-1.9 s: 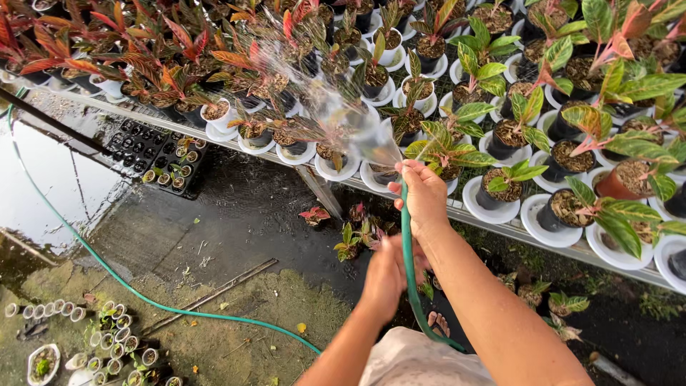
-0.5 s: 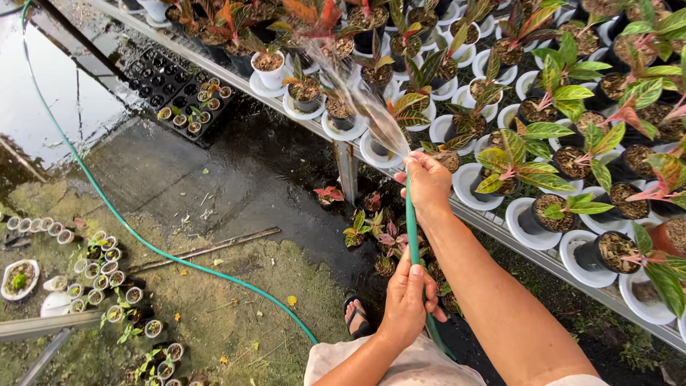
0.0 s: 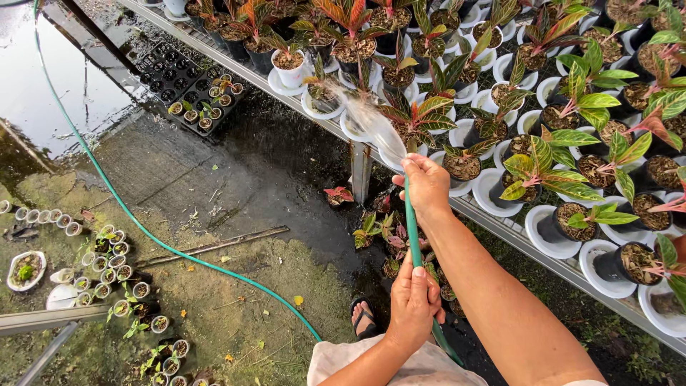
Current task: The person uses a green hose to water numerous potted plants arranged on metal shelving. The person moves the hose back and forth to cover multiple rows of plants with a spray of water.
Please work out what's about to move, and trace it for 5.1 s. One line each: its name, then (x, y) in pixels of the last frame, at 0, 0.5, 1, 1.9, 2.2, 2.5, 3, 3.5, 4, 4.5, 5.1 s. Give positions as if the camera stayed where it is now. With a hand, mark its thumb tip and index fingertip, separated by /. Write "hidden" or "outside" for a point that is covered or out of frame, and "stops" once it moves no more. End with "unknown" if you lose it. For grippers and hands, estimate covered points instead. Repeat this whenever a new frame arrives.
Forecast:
green garden hose: (413, 227) (395, 199) (403, 175) (402, 184) (401, 188) (403, 193) (405, 193) (427, 177) (449, 168) (481, 154) (500, 148)
left hand: (421, 267)/(418, 240) (400, 237)/(401, 214) (410, 209)/(420, 194) (410, 212)/(419, 198) (410, 216)/(420, 202) (411, 219)/(420, 204) (411, 216)/(419, 203) (430, 206)/(437, 193) (452, 190)/(461, 180) (480, 174)/(490, 166) (492, 163)/(506, 162)
right hand: (406, 161)/(404, 158) (390, 132)/(391, 126) (399, 113)/(398, 108) (392, 125)/(390, 121) (390, 132)/(388, 128) (393, 137)/(392, 133) (397, 133)/(394, 131) (426, 116)/(424, 112) (462, 107)/(463, 103) (504, 100)/(506, 97) (533, 105)/(535, 104)

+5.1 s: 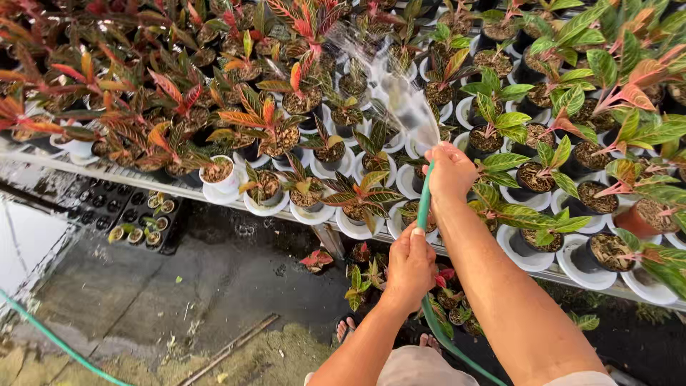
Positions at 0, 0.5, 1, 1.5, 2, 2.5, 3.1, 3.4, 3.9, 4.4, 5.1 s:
green garden hose: (424, 202) (434, 186) (450, 185) (461, 186) (468, 190) (464, 196) (445, 192) (431, 185) stops
left hand: (420, 229)/(433, 219) (424, 208)/(441, 202) (440, 204)/(458, 201) (451, 205)/(467, 205) (455, 210)/(473, 212) (450, 213)/(469, 214) (433, 210)/(450, 211) (420, 205)/(437, 205) (415, 204)/(432, 202) (416, 203)/(433, 200) (419, 201)/(437, 199)
right hand: (437, 149)/(439, 145) (460, 131)/(460, 129) (475, 137)/(477, 133) (490, 142)/(492, 141) (498, 152)/(494, 152) (493, 155)/(487, 158) (469, 147)/(470, 146) (452, 138)/(455, 137) (443, 137)/(445, 134) (445, 134)/(444, 131) (450, 135)/(451, 131)

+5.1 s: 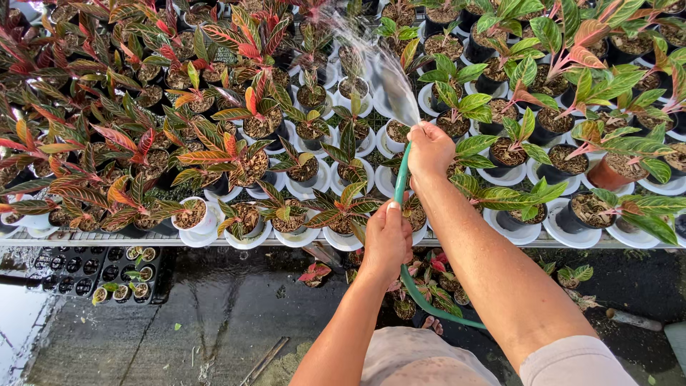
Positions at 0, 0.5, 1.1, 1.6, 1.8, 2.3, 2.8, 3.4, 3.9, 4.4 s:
green garden hose: (402, 178) (397, 180) (400, 182) (386, 186) (380, 189) (376, 190) (373, 197) (376, 204) (377, 213) (379, 215)
left hand: (394, 203)/(412, 196) (391, 205)/(408, 198) (394, 207)/(409, 199) (382, 209)/(396, 203) (378, 211)/(391, 205) (373, 213)/(388, 206) (372, 221)/(387, 212) (376, 227)/(390, 220) (379, 239)/(393, 228) (381, 240)/(395, 229)
right hand: (413, 128)/(414, 124) (408, 129)/(409, 124) (412, 131)/(412, 126) (393, 134)/(395, 128) (385, 137)/(388, 132) (379, 138)/(382, 132) (373, 145)/(376, 140) (376, 156)/(377, 151) (373, 165)/(374, 161) (376, 167)/(377, 162)

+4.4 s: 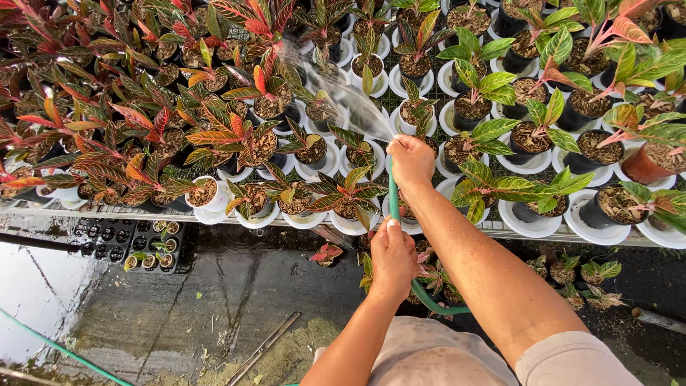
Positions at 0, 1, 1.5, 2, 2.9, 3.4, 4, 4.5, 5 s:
green garden hose: (393, 195) (407, 201) (412, 210) (413, 214) (392, 203) (398, 202) (411, 197) (438, 199) (461, 197)
left hand: (394, 220)/(409, 210) (405, 228)/(419, 221) (411, 239)/(424, 229) (415, 246)/(426, 233) (393, 231)/(404, 219) (396, 232)/(407, 220) (404, 227)/(417, 215) (428, 228)/(442, 219) (447, 225)/(463, 219)
right hand: (392, 145)/(394, 140) (412, 150)/(414, 144) (416, 159)/(417, 154) (414, 162)/(416, 155) (386, 150)/(386, 145) (398, 146)/(399, 141) (420, 141)/(422, 136) (454, 148)/(453, 143) (486, 145)/(488, 140)

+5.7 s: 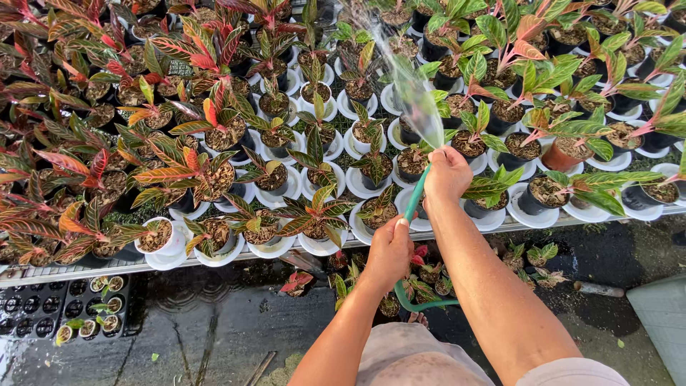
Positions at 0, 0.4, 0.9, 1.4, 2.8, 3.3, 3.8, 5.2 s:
green garden hose: (416, 194) (419, 192) (420, 187) (426, 177) (431, 174) (423, 172) (434, 176) (450, 191)
left hand: (405, 220)/(420, 217) (406, 218)/(420, 217) (404, 213)/(420, 211) (409, 205)/(424, 203) (415, 201)/(430, 201) (406, 198)/(421, 199) (418, 202)/(430, 203) (442, 218)/(456, 210)
right hand: (436, 152)/(434, 149) (442, 149)/(442, 146) (445, 144)/(444, 141) (452, 136)/(450, 133) (457, 133)/(454, 130) (448, 131)/(443, 132) (458, 137)/(453, 136) (462, 135)/(462, 130)

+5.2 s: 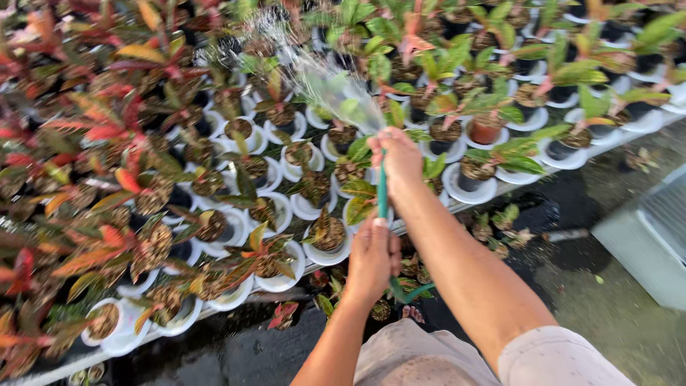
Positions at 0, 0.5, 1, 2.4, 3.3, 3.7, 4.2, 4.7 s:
green garden hose: (383, 193) (364, 198) (311, 251) (282, 246) (236, 308) (226, 324) (215, 340) (208, 357)
left hand: (377, 222)/(391, 211) (343, 229)/(347, 210) (267, 229)/(271, 216) (286, 279)/(281, 258) (235, 350)/(227, 324) (230, 364)/(219, 340) (224, 375)/(210, 352) outside/(203, 372)
right hand: (382, 138)/(381, 132) (348, 142)/(348, 136) (287, 208)/(285, 201) (263, 199)/(264, 191) (227, 272)/(231, 255) (206, 289)/(208, 274) (189, 308)/(187, 299) (181, 327)/(175, 319)

